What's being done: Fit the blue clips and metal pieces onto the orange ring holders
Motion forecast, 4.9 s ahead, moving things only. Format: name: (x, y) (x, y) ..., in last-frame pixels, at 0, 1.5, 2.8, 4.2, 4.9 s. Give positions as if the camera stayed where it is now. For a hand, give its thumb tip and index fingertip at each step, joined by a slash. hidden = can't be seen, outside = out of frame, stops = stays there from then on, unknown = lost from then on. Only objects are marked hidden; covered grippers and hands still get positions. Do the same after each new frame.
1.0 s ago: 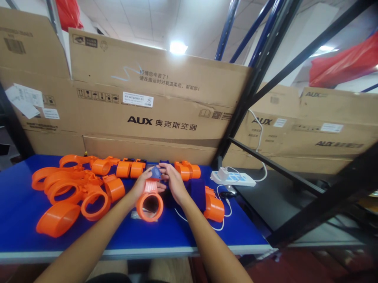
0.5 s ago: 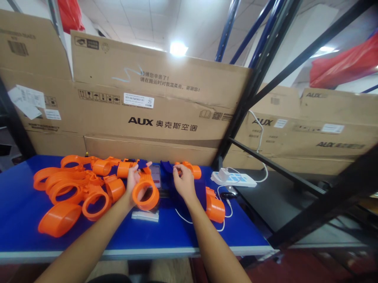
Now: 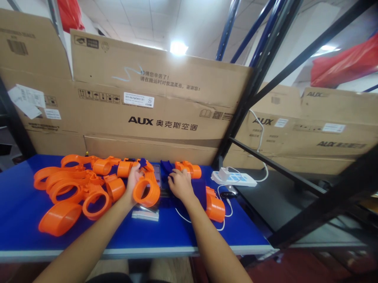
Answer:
orange ring holder: (146, 187) (149, 187) (164, 194) (162, 181) (149, 169)
large blue plastic clip: (167, 167) (171, 164) (167, 169) (159, 167) (160, 174)
left hand: (141, 164)/(146, 164) (142, 164)/(148, 164) (151, 173)/(156, 168) (148, 167)/(146, 163) (149, 170)/(145, 157)
right hand: (169, 177)/(169, 177) (174, 167)/(170, 164) (165, 170)/(163, 163) (165, 172)/(163, 165) (158, 181)/(160, 163)

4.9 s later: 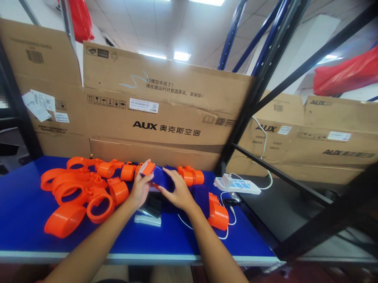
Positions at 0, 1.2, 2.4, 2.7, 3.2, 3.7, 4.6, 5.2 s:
orange ring holder: (152, 173) (155, 174) (158, 169) (168, 178) (167, 181) (159, 175) (171, 171) (153, 181)
large blue plastic clip: (162, 178) (160, 181) (168, 174) (173, 166) (171, 170) (156, 166) hidden hidden
left hand: (152, 174)/(149, 161) (156, 175)/(149, 168) (153, 173)/(152, 164) (161, 180)/(162, 167) (161, 182)/(164, 170) (158, 176)/(153, 163) (154, 188)/(150, 171) (120, 195)/(123, 178)
right hand: (161, 186)/(163, 167) (166, 186)/(162, 169) (165, 180)/(169, 165) (177, 170)/(171, 179) (174, 172)/(169, 173) (171, 175)/(169, 165) (180, 169)/(177, 168) (163, 179)/(161, 176)

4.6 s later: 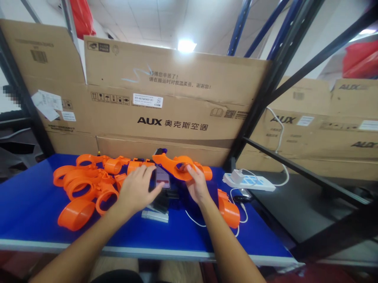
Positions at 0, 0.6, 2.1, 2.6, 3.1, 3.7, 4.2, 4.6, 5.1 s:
orange ring holder: (177, 167) (159, 177) hidden hidden hidden hidden hidden hidden hidden
orange ring holder: hidden hidden (141, 159) (169, 178) (157, 181) (148, 177) stops
left hand: (160, 184)/(156, 167) (127, 190)/(129, 175) (150, 171)/(136, 145) (171, 189)/(172, 158) (159, 166)/(161, 165) (147, 162)/(147, 159) stops
right hand: (187, 165)/(183, 164) (169, 175)/(167, 172) (151, 176)/(151, 171) (175, 155)/(172, 158) (171, 163)/(169, 171) (152, 209)/(160, 203) (150, 215)/(151, 213) (146, 214)/(149, 213) (151, 207)/(151, 208)

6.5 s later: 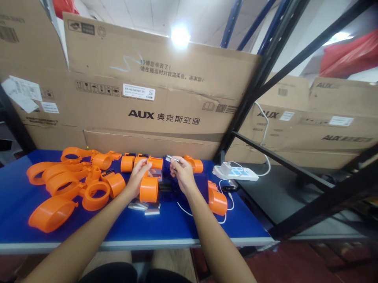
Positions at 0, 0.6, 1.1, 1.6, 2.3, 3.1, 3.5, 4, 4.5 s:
silver metal blade: (171, 159) (170, 160) (168, 160) (163, 158) (161, 157) (156, 158) stops
right hand: (171, 159)/(171, 159) (167, 162)/(167, 162) (166, 162)/(165, 161) (166, 163)/(168, 155) (174, 161)/(169, 157) (168, 163)/(163, 160) (172, 164)/(169, 162) (176, 173)/(176, 173) (173, 176)/(175, 171)

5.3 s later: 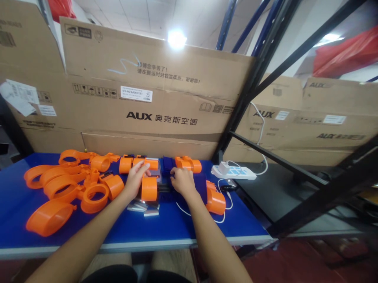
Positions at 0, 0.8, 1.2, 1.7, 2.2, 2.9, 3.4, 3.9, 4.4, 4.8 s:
orange ring holder: (149, 182) (149, 182) (150, 184) (153, 190) (149, 183) (148, 183) (146, 181) (147, 181) (146, 181) (147, 185)
black plastic strip: (164, 188) (164, 188) (166, 161) (158, 165) (153, 161) (152, 161) (149, 159) (150, 160) stops
small blue clip: hidden hidden hidden hidden hidden hidden hidden hidden (171, 174) (168, 166)
left hand: (148, 164)/(148, 164) (148, 164)/(148, 165) (150, 165)/(151, 165) (155, 169)/(155, 163) (149, 163)/(147, 166) (149, 163)/(148, 165) (145, 160)/(144, 165) (146, 161)/(145, 165) stops
right hand: (172, 176)/(171, 173) (165, 183)/(165, 181) (171, 164)/(169, 162) (163, 170)/(159, 162) (172, 175)/(173, 172) (173, 166)/(168, 163) (166, 180)/(162, 177) (168, 184)/(165, 175) (168, 176)/(169, 173) (164, 166)/(163, 170)

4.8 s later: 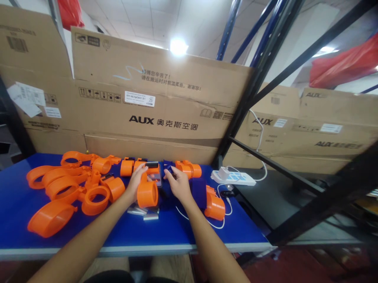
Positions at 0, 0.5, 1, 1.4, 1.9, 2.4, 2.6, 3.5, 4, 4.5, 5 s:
orange ring holder: (148, 188) (153, 194) (154, 195) (152, 193) (153, 193) (154, 193) (154, 193) (150, 203) (149, 204) (147, 196) (146, 193)
small blue clip: (168, 170) (163, 169) (162, 169) (160, 168) (159, 168) (159, 168) (158, 168) (158, 172) (156, 174) (151, 169) (149, 166)
left hand: (149, 166)/(149, 165) (156, 173)/(155, 168) (157, 174)/(156, 169) (154, 172)/(153, 169) (154, 172)/(153, 170) (154, 172)/(153, 171) (154, 172)/(152, 171) (160, 180)/(157, 164) (160, 178)/(163, 170) (151, 166)/(158, 164) (148, 163)/(155, 161)
right hand: (165, 170)/(164, 174) (161, 173)/(159, 166) (163, 176)/(161, 161) (161, 177)/(160, 162) (163, 177)/(161, 162) (162, 178)/(160, 162) (163, 180)/(160, 162) (165, 170)/(158, 166) (159, 173)/(161, 169) (164, 170)/(161, 168) (200, 175)/(206, 171)

